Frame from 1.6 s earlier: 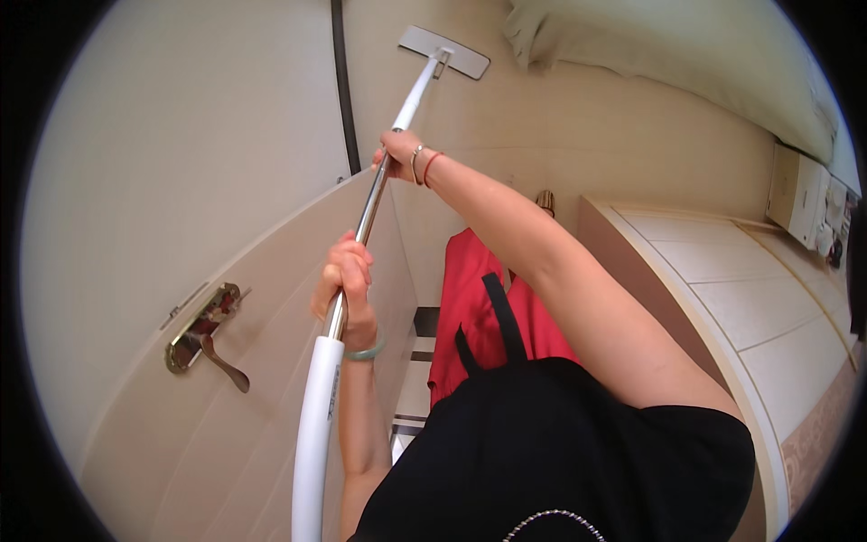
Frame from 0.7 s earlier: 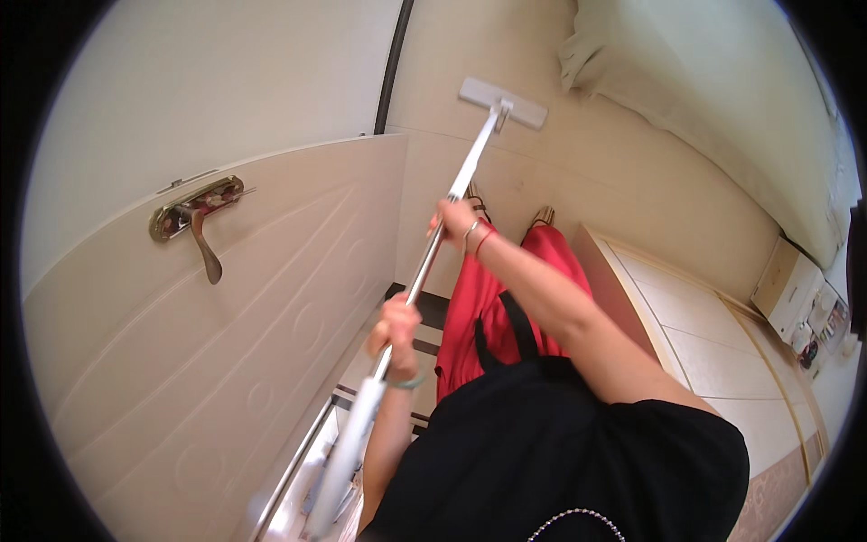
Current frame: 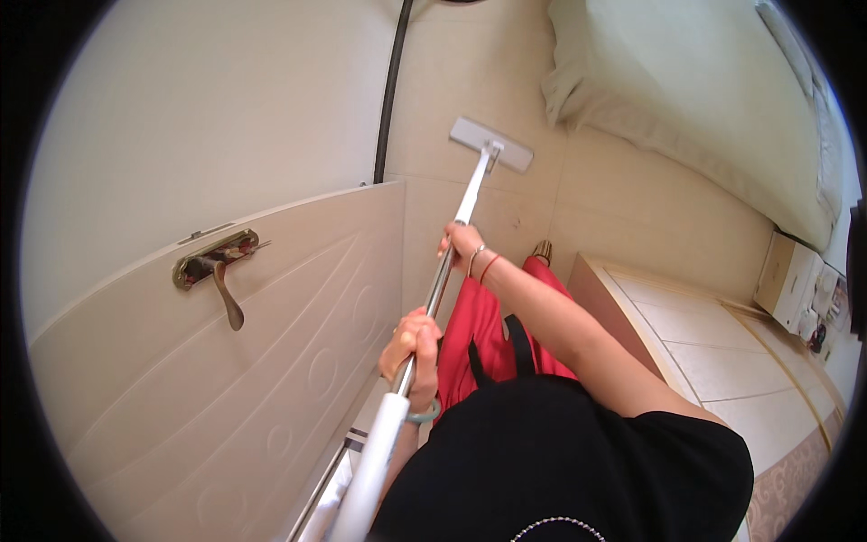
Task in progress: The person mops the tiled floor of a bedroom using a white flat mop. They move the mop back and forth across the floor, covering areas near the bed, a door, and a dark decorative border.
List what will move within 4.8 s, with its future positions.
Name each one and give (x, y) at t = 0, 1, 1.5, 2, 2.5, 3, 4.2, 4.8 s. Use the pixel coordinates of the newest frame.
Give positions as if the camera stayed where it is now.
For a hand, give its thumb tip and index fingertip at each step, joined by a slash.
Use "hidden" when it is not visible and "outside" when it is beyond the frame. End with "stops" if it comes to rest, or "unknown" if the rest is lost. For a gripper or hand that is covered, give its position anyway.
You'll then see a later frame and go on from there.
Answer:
white flat mop: (443, 274) (420, 170) (406, 205) (414, 76) (393, 252) (414, 367) (437, 341) (544, 262)
left hand: (422, 330)/(424, 352) (379, 203)/(381, 221) (361, 248)/(368, 268) (393, 65)/(397, 82) (354, 304)/(370, 321) (382, 425)/(398, 437) (410, 406)/(410, 420) (530, 307)/(522, 322)
right hand: (446, 228)/(445, 229) (435, 137)/(435, 140) (419, 180)/(419, 183) (418, 61)/(417, 63) (403, 215)/(401, 222) (421, 325)/(422, 327) (448, 298)/(446, 301) (549, 223)/(546, 227)

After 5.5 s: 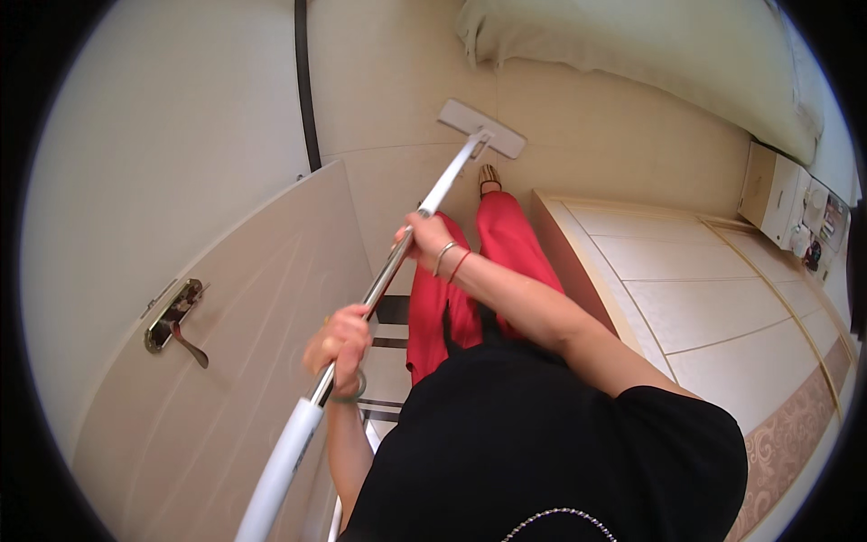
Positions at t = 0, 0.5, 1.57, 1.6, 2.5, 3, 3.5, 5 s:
white flat mop: (394, 263) (461, 224) (571, 203) (576, 197) (652, 146) (726, 182) (760, 205) (761, 133)
left hand: (353, 338)/(353, 355) (428, 269)/(419, 285) (612, 268)/(590, 261) (609, 266)/(590, 259) (698, 171)/(699, 151) (758, 202)/(761, 192) (783, 222)/(785, 217) (798, 137)/(796, 148)
right hand: (409, 218)/(408, 223) (486, 181)/(485, 183) (566, 165)/(567, 177) (565, 162)/(564, 176) (631, 138)/(628, 148) (704, 170)/(703, 179) (742, 192)/(742, 197) (732, 120)/(732, 120)

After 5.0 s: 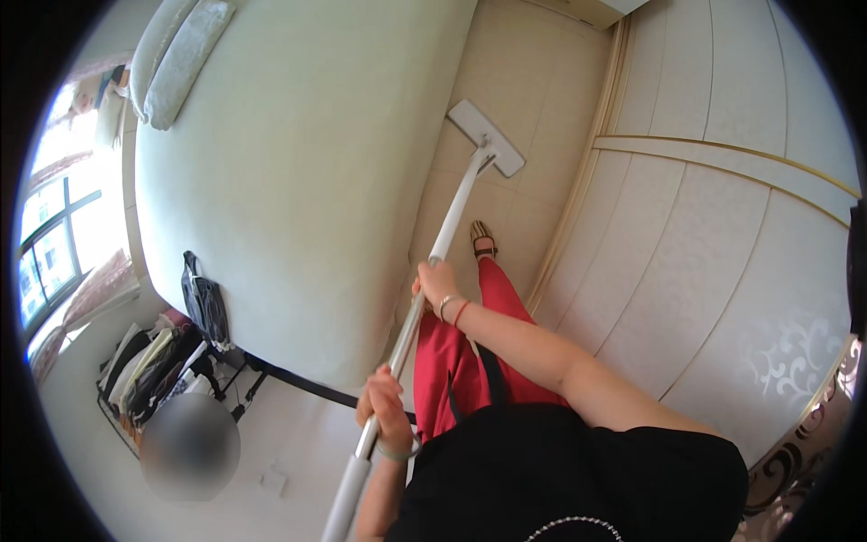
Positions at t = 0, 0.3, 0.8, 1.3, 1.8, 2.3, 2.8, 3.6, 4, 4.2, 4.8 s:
white flat mop: (413, 316) (420, 261) (411, 300) (389, 391) (388, 382) (389, 424) (452, 347) (388, 444) (413, 419) (417, 446) (467, 501)
left hand: (376, 381)/(394, 395) (381, 329)/(392, 345) (379, 361)/(390, 372) (362, 449)/(377, 456) (362, 434)/(371, 436) (360, 468)/(370, 471) (426, 396)/(432, 406) (369, 483)/(376, 487) (394, 460)/(403, 464) (406, 489)/(414, 491) (461, 535)/(469, 536)
right hand: (424, 258)/(422, 269) (429, 212)/(425, 223) (422, 243)/(419, 247) (397, 338)/(394, 345) (396, 329)/(393, 337) (397, 382)/(397, 385) (468, 289)/(465, 290) (396, 403)/(395, 404) (421, 371)/(420, 369) (418, 407)/(418, 406) (464, 473)/(465, 473)

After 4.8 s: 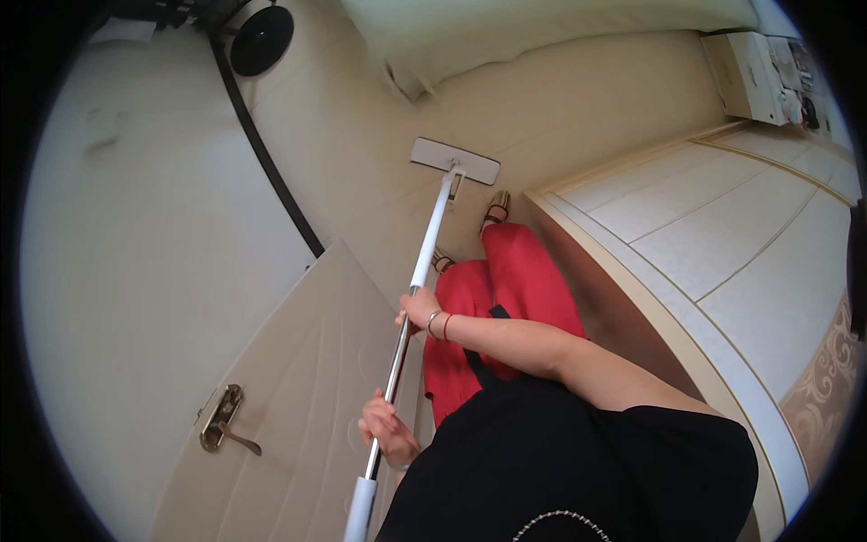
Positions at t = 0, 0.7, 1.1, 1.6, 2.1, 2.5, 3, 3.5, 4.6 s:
white flat mop: (402, 344) (385, 342) (386, 379) (403, 325) (427, 362) (402, 324) (446, 394) (351, 325) (419, 359)
left hand: (369, 414)/(384, 426) (356, 402)/(365, 406) (366, 439)/(377, 448) (383, 391)/(398, 395) (423, 430)/(440, 432) (394, 383)/(412, 387) (440, 453)/(455, 454) (345, 379)/(360, 381) (411, 418)/(424, 415)
right hand: (406, 295)/(405, 300) (397, 291)/(397, 294) (392, 330)/(392, 336) (403, 269)/(405, 275) (419, 315)/(423, 320) (387, 272)/(388, 276) (434, 349)/(440, 353) (344, 279)/(346, 283) (415, 320)/(422, 317)

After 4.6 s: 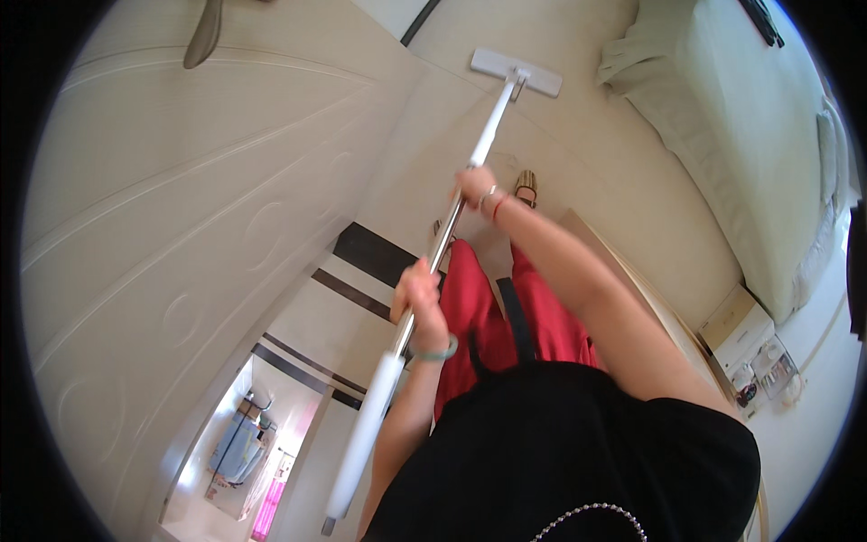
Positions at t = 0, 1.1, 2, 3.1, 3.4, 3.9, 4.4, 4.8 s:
white flat mop: (448, 226) (376, 335) (388, 343) (368, 348) (365, 346) (425, 207) (377, 356) (410, 239)
left hand: (412, 279)/(430, 291) (342, 398)/(350, 411) (356, 401)/(369, 409) (339, 401)/(352, 409) (333, 405)/(345, 415) (391, 264)/(398, 281) (347, 410)/(359, 422) (374, 296)/(386, 308)
right hand: (452, 191)/(460, 195) (387, 289)/(385, 299) (397, 295)/(397, 302) (377, 299)/(379, 307) (376, 304)/(377, 313) (433, 164)/(436, 169) (387, 311)/(388, 319) (425, 194)/(426, 201)

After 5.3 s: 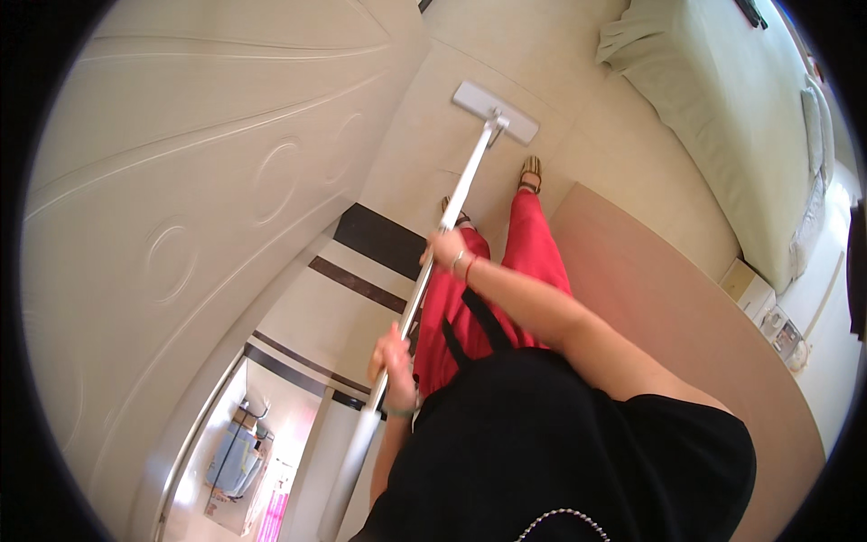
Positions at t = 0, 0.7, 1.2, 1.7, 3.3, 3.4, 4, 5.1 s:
white flat mop: (421, 282) (521, 197) (484, 254) (387, 310) (380, 295) (373, 310) (418, 199) (390, 258)
left hand: (389, 345)/(399, 336) (503, 244)/(502, 261) (466, 303)/(457, 319) (346, 376)/(354, 388) (335, 359)/(347, 364) (330, 371)/(341, 384) (372, 255)/(378, 269) (339, 320)/(354, 326)
right hand: (430, 235)/(430, 243) (524, 164)/(520, 172) (501, 211)/(496, 215) (397, 263)/(396, 271) (396, 254)/(396, 258) (388, 267)/(389, 271) (438, 157)/(438, 167) (406, 219)/(405, 225)

